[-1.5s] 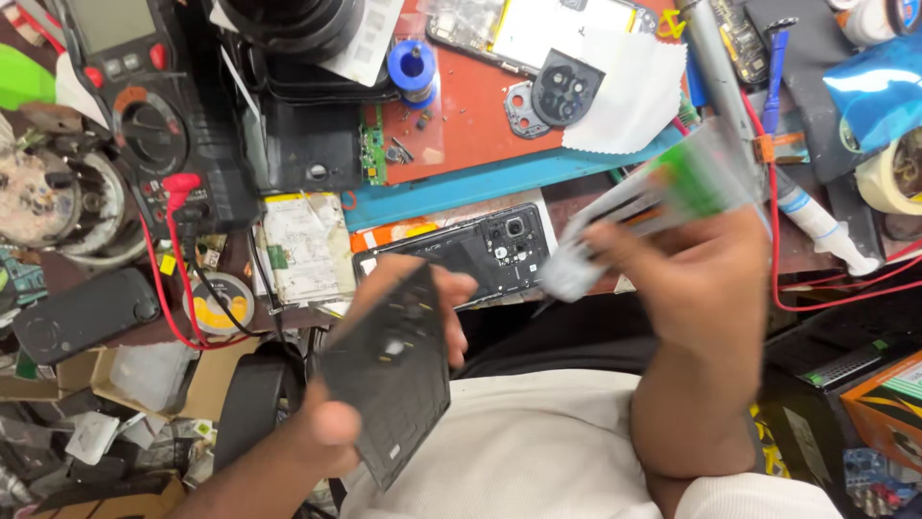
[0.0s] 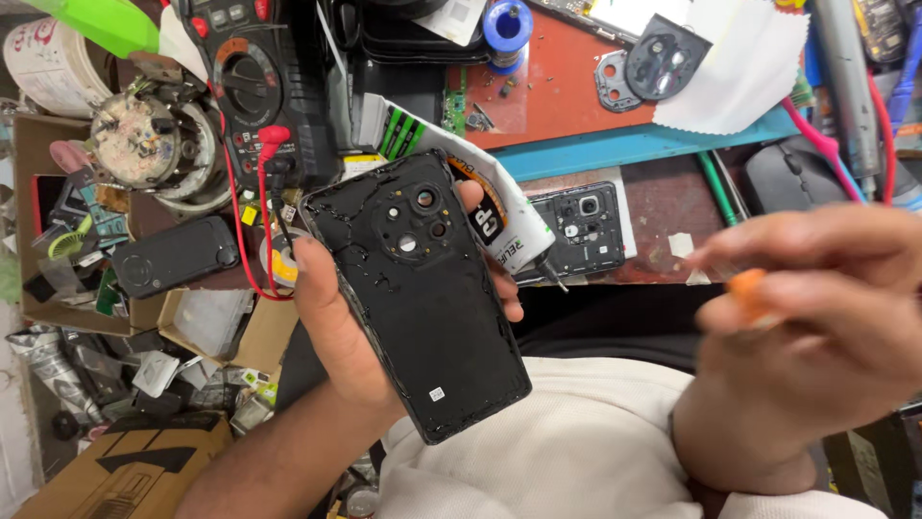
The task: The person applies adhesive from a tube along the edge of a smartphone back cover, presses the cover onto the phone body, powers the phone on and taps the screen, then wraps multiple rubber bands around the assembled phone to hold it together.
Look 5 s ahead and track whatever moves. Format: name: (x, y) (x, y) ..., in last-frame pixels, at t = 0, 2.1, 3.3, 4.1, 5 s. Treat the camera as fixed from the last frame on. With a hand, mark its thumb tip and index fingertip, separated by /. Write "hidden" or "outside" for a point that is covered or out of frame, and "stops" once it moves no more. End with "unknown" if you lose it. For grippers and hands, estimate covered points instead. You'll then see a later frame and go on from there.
black phone back cover: (418, 296) (293, 260) (495, 295) (507, 312) (508, 241)
left hand: (274, 241)/(465, 191) (102, 268)/(306, 171) (527, 355)/(523, 235) (557, 339)/(593, 301) (509, 298)/(520, 188)
right hand: (714, 290)/(768, 265) (824, 172)/(861, 159) (675, 470)/(684, 354) (577, 366)/(609, 283) (594, 272)/(657, 141)

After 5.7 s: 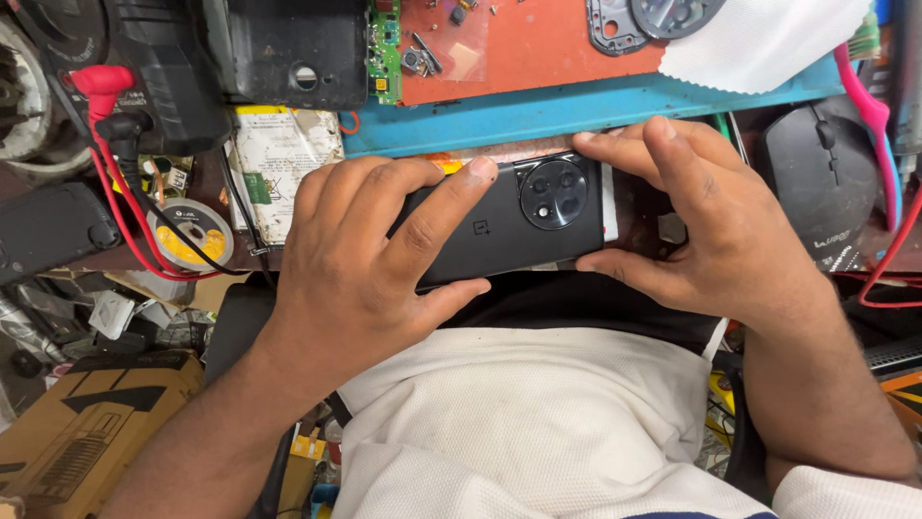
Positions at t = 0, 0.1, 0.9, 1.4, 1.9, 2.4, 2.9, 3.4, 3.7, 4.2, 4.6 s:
black phone back cover: (480, 228) (478, 226) (498, 227) (497, 218) (504, 214) (506, 221) (518, 215) (515, 221) (512, 221) (562, 266) (618, 305)
smartphone body: (484, 223) (484, 223) (484, 223) (484, 223) (484, 223) (506, 222) (520, 216) (517, 223) (514, 222) (558, 244) (610, 308)
left hand: (482, 293)/(483, 167) (482, 294)/(483, 166) (497, 295)/(523, 190) (499, 295)/(524, 183) (504, 296)/(516, 181) (392, 252)/(337, 197) (401, 264)/(405, 253) (409, 267)/(401, 255) (421, 268)/(412, 242) (444, 336)/(431, 304) (492, 448)/(456, 401)
right hand: (582, 263)/(641, 104) (582, 262)/(638, 103) (603, 270)/(655, 133) (603, 267)/(663, 121) (607, 263)/(696, 93) (607, 253)/(648, 111) (615, 254)/(644, 127) (616, 249)/(642, 121) (610, 249)/(634, 128) (622, 249)/(834, 254) (646, 226)/(910, 269)

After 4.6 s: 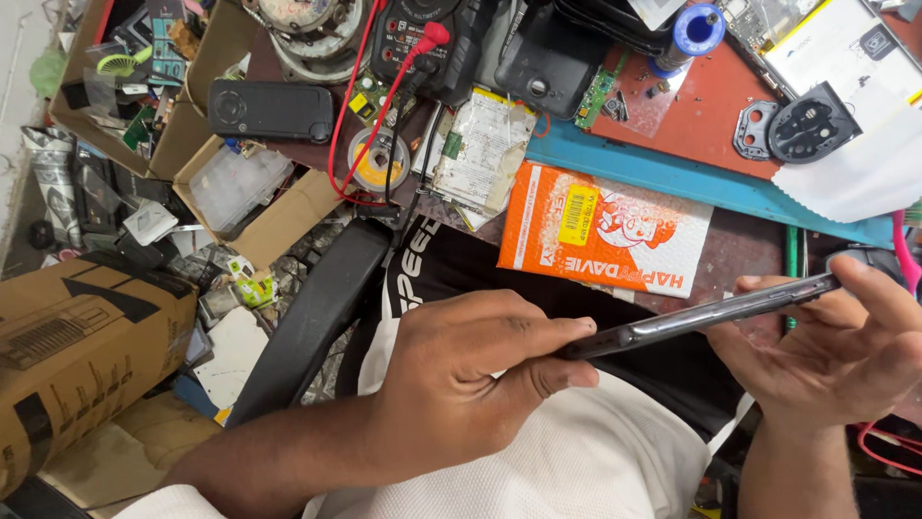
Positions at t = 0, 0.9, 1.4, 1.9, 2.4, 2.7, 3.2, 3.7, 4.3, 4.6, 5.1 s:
smartphone body: (702, 313) (709, 372) (715, 375) (676, 371) (659, 395) (658, 399) (643, 395) (644, 399) (627, 390) (644, 391) (649, 397)
left hand: (589, 376)/(587, 323) (565, 355)/(575, 329) (563, 350)/(577, 327) (581, 374)/(575, 337) (589, 405)/(593, 371) (594, 406)/(597, 377) (592, 382)/(576, 353) (598, 384)/(577, 349) (580, 370)/(558, 334) (587, 381)/(564, 341) (581, 400)/(564, 355)
right hand: (707, 302)/outside (888, 515)/outside (794, 462)/outside (731, 362)/outside (718, 433)/(813, 393) (720, 431)/(809, 407) (761, 450)/(819, 403) (785, 470)/(832, 401) (833, 471)/(813, 402) (819, 463)/(841, 403) (819, 457)/(824, 414)

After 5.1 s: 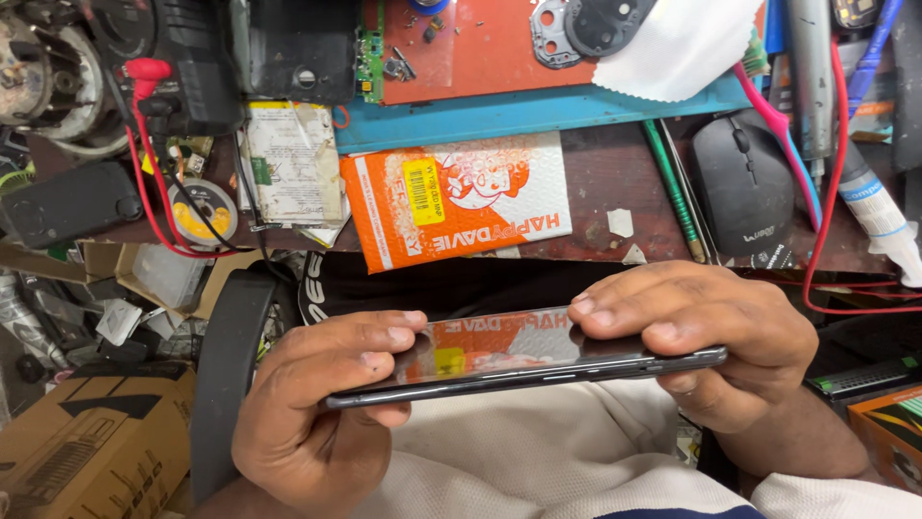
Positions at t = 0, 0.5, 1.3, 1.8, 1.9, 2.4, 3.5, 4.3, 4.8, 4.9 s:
smartphone body: (516, 356) (525, 350) (577, 266) (579, 274) (579, 275) (575, 280) (568, 278) (587, 282) (593, 276) (595, 275)
left hand: (410, 399)/(379, 359) (427, 419)/(401, 390) (544, 398)/(582, 379) (548, 401)/(572, 395) (543, 398)/(551, 394) (530, 387)/(516, 402) (527, 388)/(515, 400) (536, 388)/(531, 404) (545, 381)/(545, 383) (544, 382)/(544, 383)
right hand: (669, 370)/(653, 328) (664, 360)/(676, 275) (659, 259)/(531, 197) (680, 220)/(531, 207) (675, 215)/(534, 207) (664, 215)/(533, 206) (653, 223)/(525, 213) (672, 221)/(526, 228) (691, 218)/(544, 222) (691, 219)/(543, 221)

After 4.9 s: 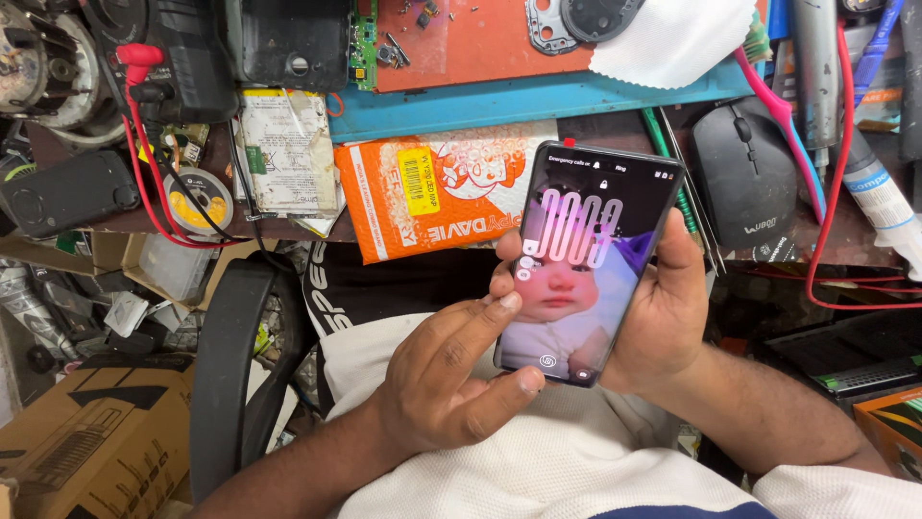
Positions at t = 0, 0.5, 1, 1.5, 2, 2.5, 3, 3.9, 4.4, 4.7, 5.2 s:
black phone back cover: hidden hidden hidden hidden hidden hidden hidden hidden (590, 352) (578, 394) (553, 403)
smartphone body: (585, 264) (583, 262) (581, 257) (583, 253) (590, 248) (567, 231) (575, 264) (602, 260) (592, 367) (586, 420) (554, 406)
left hand: (534, 372)/(531, 371) (529, 358)/(538, 365) (528, 355)/(535, 360) (531, 348)/(534, 355) (536, 358)/(538, 354) (514, 343)/(512, 346) (525, 401)/(490, 408) (508, 366)/(476, 270) (496, 398)/(474, 350) (497, 434)/(473, 398) outside/(559, 500)
right hand: (684, 207)/(534, 209) (683, 206)/(530, 212) (683, 199)/(529, 207) (685, 195)/(533, 200) (692, 200)/(550, 197) (649, 242)/(542, 185) (587, 286)/(565, 234) (587, 308)/(591, 243) (552, 358)/(549, 315) (557, 407)/(543, 346) (571, 409)/(557, 347)

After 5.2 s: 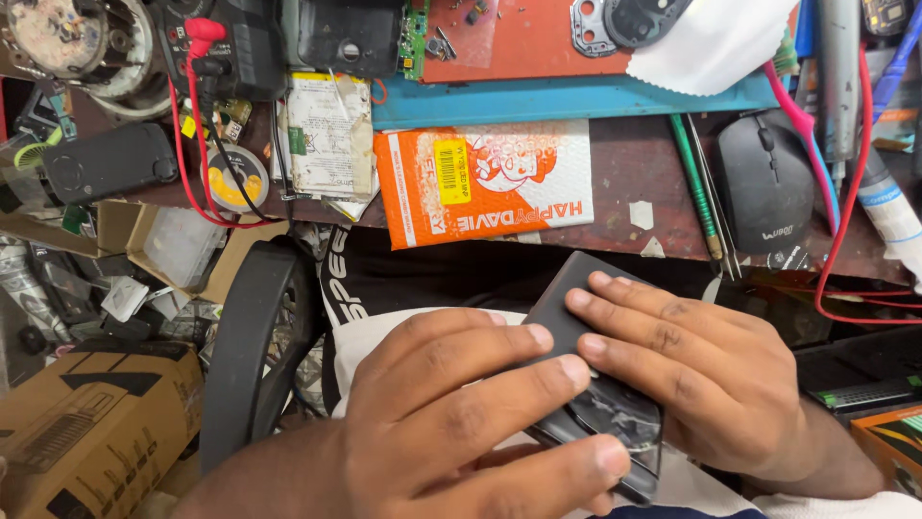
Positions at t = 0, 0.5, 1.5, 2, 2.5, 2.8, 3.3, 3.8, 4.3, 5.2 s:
black phone back cover: (594, 372) (586, 356) (551, 354) (540, 353) (547, 350) (542, 347) (529, 340) (523, 370) (508, 361) hidden
smartphone body: (594, 375) (586, 359) (550, 382) (539, 391) (546, 390) (541, 386) (529, 377) (530, 420) (511, 412) (566, 268)
left hand: (612, 492)/(612, 448) (621, 482)/(600, 433) (411, 388)/(414, 337) (381, 399)/(383, 340) (393, 400)/(394, 340) (399, 394)/(394, 339) (382, 382)/(378, 327) (368, 461)/(376, 406) (371, 422)/(368, 371) (517, 287)/(522, 251)
right hand: (601, 386)/(595, 323) (617, 367)/(596, 319) (623, 393)/(647, 344) (630, 404)/(661, 357) (610, 397)/(647, 355) (616, 393)/(643, 350) (632, 379)/(633, 339) (636, 379)/(642, 343) (622, 375)/(623, 334) (595, 305)/(609, 305)

